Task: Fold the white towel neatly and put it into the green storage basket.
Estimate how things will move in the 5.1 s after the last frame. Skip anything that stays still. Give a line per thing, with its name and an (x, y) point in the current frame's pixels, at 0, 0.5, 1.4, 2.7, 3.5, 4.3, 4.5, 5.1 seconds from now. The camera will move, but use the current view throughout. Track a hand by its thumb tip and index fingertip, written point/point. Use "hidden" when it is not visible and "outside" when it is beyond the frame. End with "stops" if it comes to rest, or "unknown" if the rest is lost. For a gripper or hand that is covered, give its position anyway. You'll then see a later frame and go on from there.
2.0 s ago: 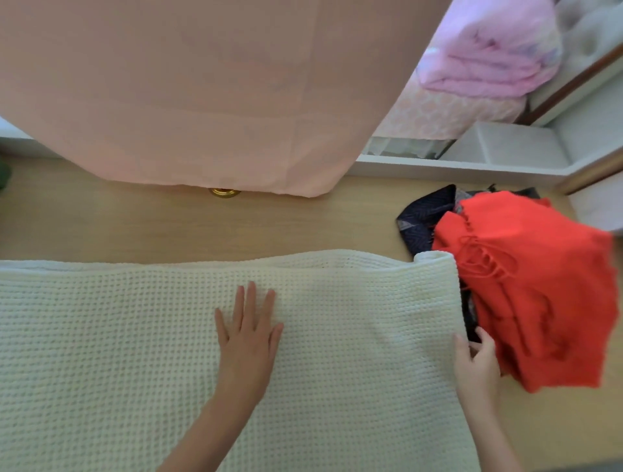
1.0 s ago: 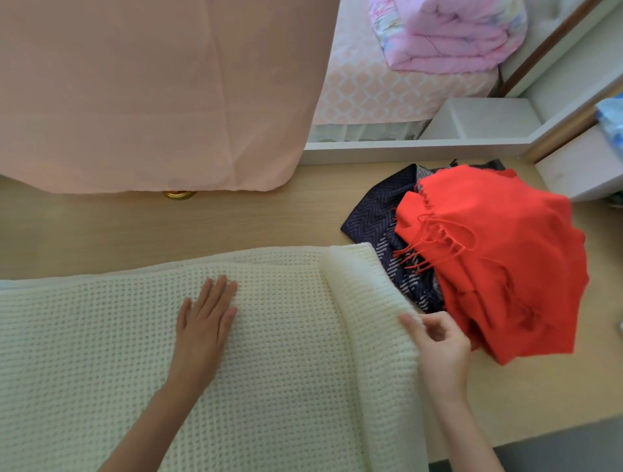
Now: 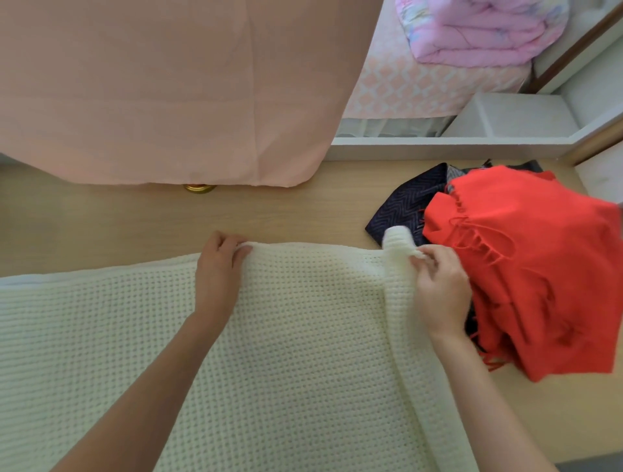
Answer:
white waffle-knit towel: (229, 368) (245, 356) (266, 344) (258, 373) (195, 398) (205, 401) (202, 412) (246, 388)
left hand: (244, 244)/(244, 242) (291, 255)/(289, 243) (338, 242)/(325, 241) (367, 418)/(370, 391) (199, 436)/(194, 392) (225, 425)/(210, 381) (289, 430)/(275, 376) (302, 419)/(289, 364)
right hand: (418, 258)/(417, 251) (437, 236)/(443, 209) (445, 242)/(462, 219) (469, 410)/(468, 398) (407, 416)/(422, 394) (475, 424)/(474, 413) (431, 443)/(466, 405) outside/(543, 466)

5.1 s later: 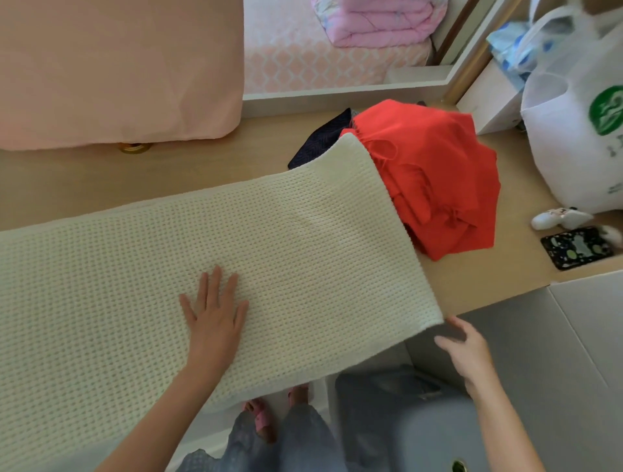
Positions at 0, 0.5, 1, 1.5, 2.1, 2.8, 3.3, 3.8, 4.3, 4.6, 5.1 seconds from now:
white waffle-knit towel: (200, 302) (236, 286) (295, 252) (289, 250) (243, 268) (95, 311) outside outside (84, 304) (134, 286) (146, 283)
left hand: (244, 301)/(233, 272) (328, 216)/(318, 191) (365, 120)/(354, 122) (369, 163)/(346, 154) (375, 253)/(379, 257) (158, 328)/(134, 320) outside outside (46, 338)/(19, 322) (62, 303)/(43, 290) outside
right hand: (439, 337)/(446, 315) (422, 295)/(429, 293) (425, 305)/(439, 312) (408, 296)/(410, 288) (380, 229)/(357, 204) (140, 232)/(166, 202) outside outside (47, 269)/(48, 229) (100, 241)/(97, 204) (133, 373)/(136, 323)

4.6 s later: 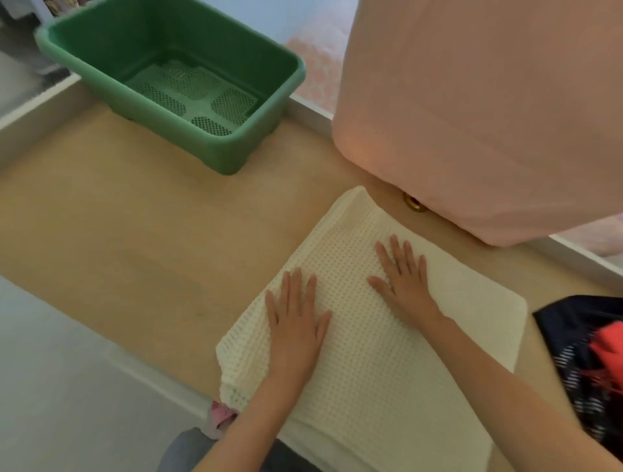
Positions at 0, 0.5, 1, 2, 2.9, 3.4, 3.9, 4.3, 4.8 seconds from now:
white waffle-knit towel: (375, 336) (386, 342) (376, 338) (380, 342) (390, 343) (373, 341) (377, 340) (333, 307) (300, 288)
left hand: (324, 309)/(310, 280) (251, 331)/(244, 337) (235, 325)/(230, 308) outside (491, 426)/(500, 378) (470, 449)/(467, 405) (421, 395)/(423, 389) (294, 288)/(297, 280) (250, 263)/(243, 258)
right hand: (372, 276)/(381, 241) (346, 423)/(359, 370) (342, 459)/(347, 415) outside outside (510, 399)/(503, 349) (511, 308)/(500, 297) (369, 199)/(366, 187) (315, 189)/(311, 190)

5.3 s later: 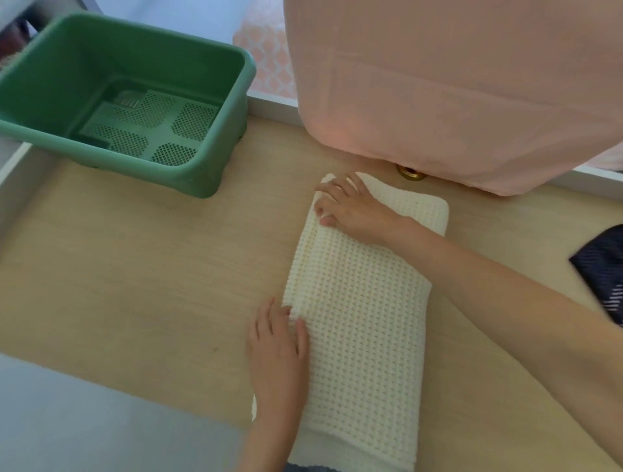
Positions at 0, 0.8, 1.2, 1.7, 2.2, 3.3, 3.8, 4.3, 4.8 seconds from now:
white waffle-knit towel: (360, 321) (363, 318) (364, 311) (358, 315) (368, 323) (362, 324) (404, 288) (381, 244) (382, 217)
left hand: (299, 315)/(289, 304) (303, 268)/(288, 255) (317, 212)/(308, 215) (323, 279)/(298, 274) (276, 352)/(278, 347) (278, 439)/(328, 398) (336, 257)/(336, 232) (351, 214)/(324, 194) (356, 182)/(320, 192)
right hand: (323, 216)/(320, 211) (408, 260)/(427, 257) (407, 230)/(434, 226) (408, 314)/(419, 300) (379, 413)/(441, 366) (418, 441)/(392, 410) (463, 242)/(450, 257) (414, 221)/(434, 210) (421, 189)/(428, 201)

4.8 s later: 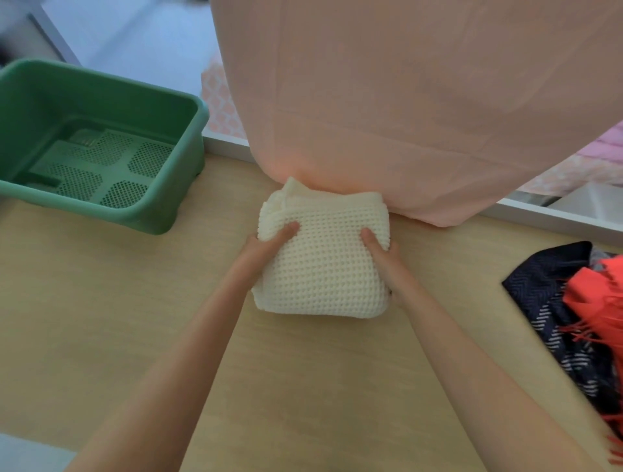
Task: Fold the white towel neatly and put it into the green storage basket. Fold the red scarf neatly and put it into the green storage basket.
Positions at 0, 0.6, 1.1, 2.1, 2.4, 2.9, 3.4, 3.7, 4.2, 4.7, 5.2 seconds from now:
white waffle-knit towel: (323, 253) (305, 302) (57, 73) (95, 143) (86, 141) (67, 135) (75, 132) stops
red fringed scarf: (599, 300) (599, 300) (599, 300) (599, 300) (599, 300) (599, 300) (599, 300) (599, 300) outside outside outside
left hand: (300, 220)/(274, 227) (237, 275)/(252, 290) outside (68, 172)/(29, 137) (72, 179)/(12, 129) (28, 115)/(6, 95) (289, 224)/(283, 204) (453, 318)/(442, 300) (585, 347)/(571, 338) (614, 356)/(611, 363) (546, 359)/(532, 354)
right hand: (360, 225)/(373, 234) (313, 252)/(320, 256) outside (65, 146)/(134, 106) (66, 150)/(106, 98) (68, 103)/(80, 92) (342, 218)/(335, 210) (553, 328)/(549, 312) outside outside (616, 470)/(605, 466)

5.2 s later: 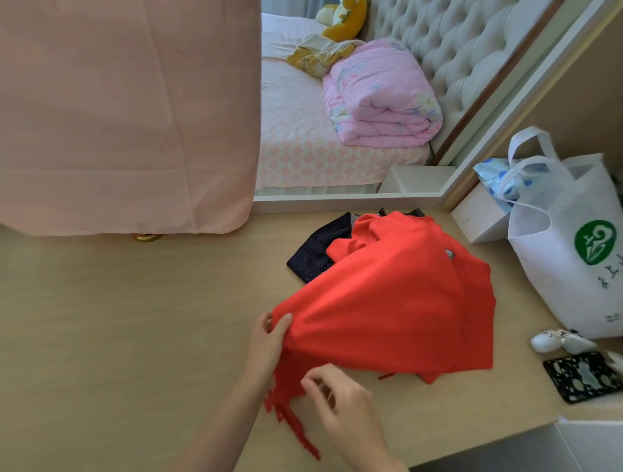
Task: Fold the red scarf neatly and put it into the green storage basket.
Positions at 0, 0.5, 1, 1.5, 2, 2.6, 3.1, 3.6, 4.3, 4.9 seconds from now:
red fringed scarf: (389, 307) (362, 334) (328, 344) (249, 339) (139, 387) (135, 355) (113, 378) (197, 397) stops
left hand: (291, 315)/(288, 316) (152, 393)/(160, 364) (87, 453)/(85, 429) outside outside outside outside outside outside (217, 423)/(214, 385)
right hand: (305, 383)/(306, 384) (221, 333)/(228, 303) (124, 380)/(129, 359) outside outside outside outside outside (114, 462)/(154, 406) (283, 399)/(309, 359)

